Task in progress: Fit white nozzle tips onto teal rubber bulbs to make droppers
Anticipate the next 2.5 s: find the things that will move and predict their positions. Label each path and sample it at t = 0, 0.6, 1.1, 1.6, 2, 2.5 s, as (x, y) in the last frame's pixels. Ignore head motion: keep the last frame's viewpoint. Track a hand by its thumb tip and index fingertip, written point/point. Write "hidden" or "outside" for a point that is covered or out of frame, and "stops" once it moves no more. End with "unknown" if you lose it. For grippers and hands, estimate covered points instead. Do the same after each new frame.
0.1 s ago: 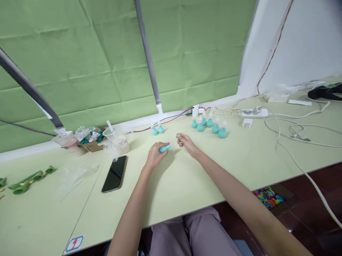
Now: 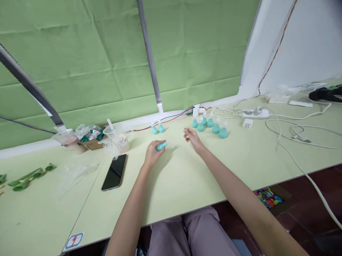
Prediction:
teal rubber bulb: (161, 146) (149, 148) (147, 144) (165, 144) (145, 143) (146, 146)
clear plastic nozzle collar: (168, 144) (155, 146) (151, 140) (171, 141) (188, 129) (184, 141)
left hand: (164, 147)/(166, 141) (152, 146)/(150, 142) (151, 145)/(149, 141) (168, 145)/(166, 142) (150, 141)/(147, 141) (150, 144)/(148, 142)
right hand: (184, 131)/(183, 133) (180, 143)/(179, 144) (177, 140)/(175, 137) (170, 141)/(169, 140) (185, 131)/(184, 129) (186, 143)/(183, 134)

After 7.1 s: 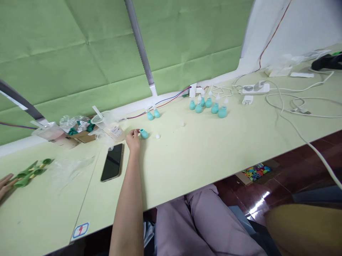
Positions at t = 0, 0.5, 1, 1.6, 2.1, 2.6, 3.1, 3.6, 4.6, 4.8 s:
left hand: (135, 130)/(140, 130) (135, 131)/(139, 131) (134, 131)/(138, 130) (135, 131)/(139, 131) (135, 132)/(135, 128) (132, 129)/(121, 124) (151, 129)/(143, 120) (149, 129)/(142, 122) (158, 137)/(159, 134) (158, 135)/(160, 134)

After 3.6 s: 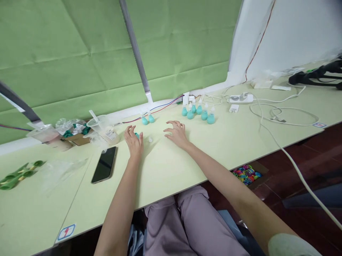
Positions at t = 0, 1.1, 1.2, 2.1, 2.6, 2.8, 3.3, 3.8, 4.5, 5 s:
white nozzle tip: (150, 139) (150, 139) (150, 139) (160, 135) (161, 134) (162, 134) (164, 136) (157, 137) stops
clear plastic nozzle collar: hidden (175, 125) (171, 127) (162, 132) (162, 134) (163, 135) (165, 136) (174, 127) (172, 128) (176, 126)
left hand: (141, 133)/(135, 126) (151, 141)/(152, 138) (151, 139)/(152, 138) (162, 135)/(161, 135) (162, 134)/(161, 135) (163, 135)/(163, 135) (162, 135)/(164, 136) (159, 136)/(158, 135) (156, 138)/(154, 131) (135, 130)/(125, 127)
right hand: (165, 135)/(164, 132) (173, 124)/(173, 124) (169, 128)/(169, 128) (163, 132)/(162, 131) (163, 134)/(162, 130) (164, 134)/(162, 131) (165, 135)/(163, 134) (172, 127)/(170, 127) (171, 128)/(171, 129) (176, 124)/(174, 123)

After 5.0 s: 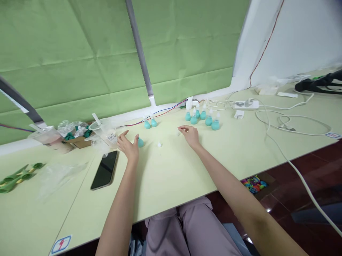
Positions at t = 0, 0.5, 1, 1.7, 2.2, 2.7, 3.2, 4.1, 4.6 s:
clear plastic nozzle collar: (180, 132) (177, 132) (171, 131) (164, 138) (166, 142) (165, 142) (163, 141) (162, 142) (160, 142)
left hand: (138, 135)/(128, 132) (142, 138)/(135, 132) (153, 138)/(150, 131) (164, 141)/(164, 139) (166, 142)/(165, 141) (165, 142)/(168, 144) (163, 143)/(165, 142) (164, 143)/(166, 142) (157, 140)/(159, 138)
right hand: (180, 129)/(178, 129) (177, 131)/(176, 131) (170, 130)/(170, 130) (164, 137)/(162, 138) (165, 143)/(165, 142) (165, 144)/(163, 142) (164, 143)/(161, 141) (164, 143)/(161, 141) (163, 146)/(158, 137)

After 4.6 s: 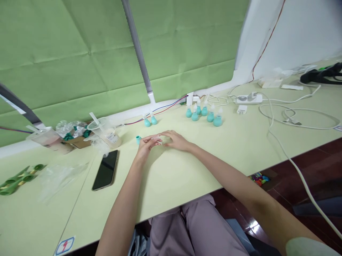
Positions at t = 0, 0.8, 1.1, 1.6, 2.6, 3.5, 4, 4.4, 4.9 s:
teal rubber bulb: (139, 141) (139, 141) (139, 141) (139, 141) (139, 141) (155, 141) (160, 143) (161, 145) (163, 144)
white nozzle tip: (158, 140) (159, 137) (158, 138) (159, 139) (160, 137) (166, 135) (169, 138) stops
left hand: (157, 138)/(160, 136) (158, 136)/(162, 134) (158, 136)/(161, 138) (159, 137)/(160, 141) (158, 136)/(159, 134) (160, 141)/(158, 142) (164, 143)/(162, 143) (166, 146)/(162, 145) (169, 145)/(165, 142)
right hand: (164, 145)/(159, 135) (164, 135)/(164, 133) (164, 137)/(164, 136) (163, 139)/(164, 140) (164, 138)/(162, 136) (164, 139)/(162, 134) (167, 139)/(163, 141) (169, 141)/(166, 146) (168, 142)/(163, 141)

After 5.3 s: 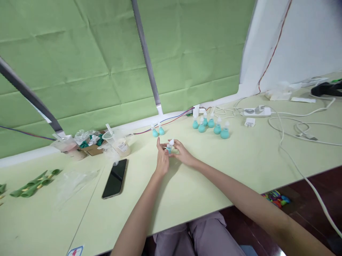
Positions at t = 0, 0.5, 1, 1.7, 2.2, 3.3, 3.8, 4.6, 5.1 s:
teal rubber bulb: (169, 150) (173, 146) (171, 154) (173, 142) (167, 131) stops
white nozzle tip: (172, 142) (178, 143) (172, 147) (172, 134) (165, 123) stops
clear plastic nozzle collar: (170, 146) (176, 145) (171, 150) (173, 138) (166, 127) stops
black smartphone: (115, 178) (115, 178) (115, 178) (115, 178) (115, 178) (116, 179) (120, 184) stops
left hand: (164, 148)/(157, 138) (147, 144)/(144, 140) (150, 145)/(150, 142) (151, 146)/(154, 144) (152, 145)/(156, 146) (126, 170)/(112, 168) (125, 178)/(115, 172) (118, 188)/(120, 178) (118, 187)/(118, 177)
right hand: (169, 154)/(166, 144) (173, 148)/(173, 143) (170, 154)/(170, 151) (173, 142)/(173, 138) (167, 131)/(165, 127) (177, 146)/(173, 143) (176, 149)/(172, 149) stops

